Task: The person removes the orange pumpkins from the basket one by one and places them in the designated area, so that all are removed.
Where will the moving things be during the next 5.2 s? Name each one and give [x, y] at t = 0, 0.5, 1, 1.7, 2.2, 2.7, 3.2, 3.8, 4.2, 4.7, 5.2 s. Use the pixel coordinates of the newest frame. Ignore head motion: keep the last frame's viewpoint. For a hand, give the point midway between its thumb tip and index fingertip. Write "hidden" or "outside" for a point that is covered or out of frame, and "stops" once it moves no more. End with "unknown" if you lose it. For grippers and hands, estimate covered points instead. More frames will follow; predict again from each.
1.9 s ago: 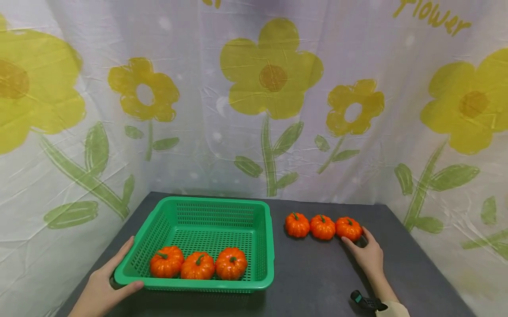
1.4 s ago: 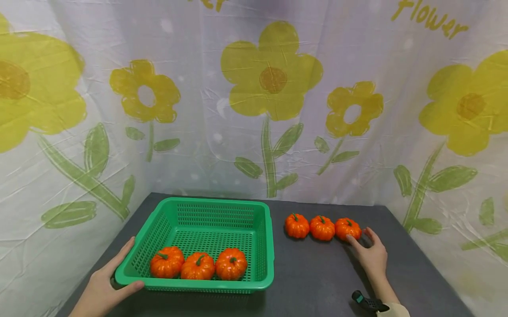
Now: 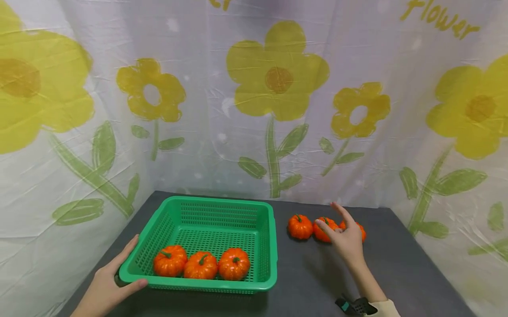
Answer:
small orange pumpkin: [234, 264] [234, 264] [234, 264] [234, 264] [234, 264] [234, 264] [232, 263] [232, 249] [234, 246] [240, 244] [249, 237]
right hand: [318, 211] [279, 211] [244, 230] [224, 235] [221, 249] [231, 259] [231, 259] [230, 245] [233, 243] [239, 241] [248, 235]

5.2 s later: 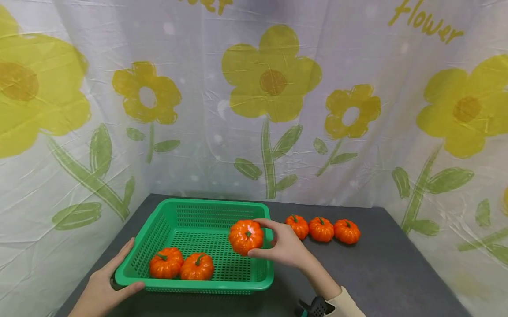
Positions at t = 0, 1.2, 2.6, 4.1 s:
small orange pumpkin: [246, 237] [309, 220] [376, 215] [375, 234]
right hand: [245, 236] [308, 221] [376, 215] [373, 232]

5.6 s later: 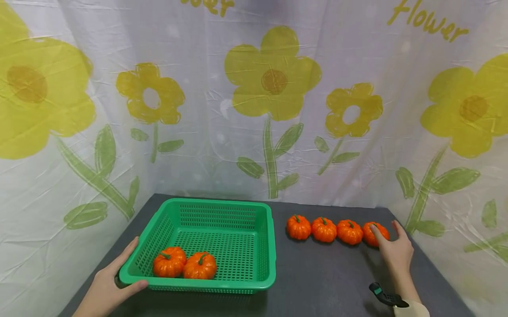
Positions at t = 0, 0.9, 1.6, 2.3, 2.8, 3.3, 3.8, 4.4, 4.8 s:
right hand: [379, 221] [336, 205] [285, 199] [252, 193] [228, 196] [212, 205] [205, 214] [197, 248] [200, 260]

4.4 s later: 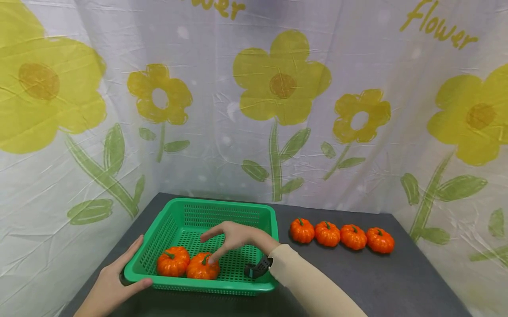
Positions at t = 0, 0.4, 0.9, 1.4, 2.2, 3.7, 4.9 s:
small orange pumpkin: [203, 268] [203, 268] [202, 268] [201, 268] [203, 263] [224, 234] [273, 225]
right hand: [201, 249] [203, 260] [201, 262] [201, 262] [202, 255] [225, 231] [273, 223]

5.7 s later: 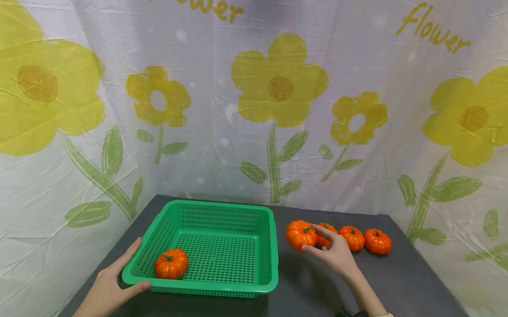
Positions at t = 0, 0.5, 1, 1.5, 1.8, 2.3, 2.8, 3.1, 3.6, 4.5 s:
small orange pumpkin: [302, 235] [305, 249] [306, 254] stops
right hand: [301, 235] [303, 248] [304, 253] [304, 252] [304, 251] [306, 249] [305, 236] [289, 228] [264, 218] [219, 205]

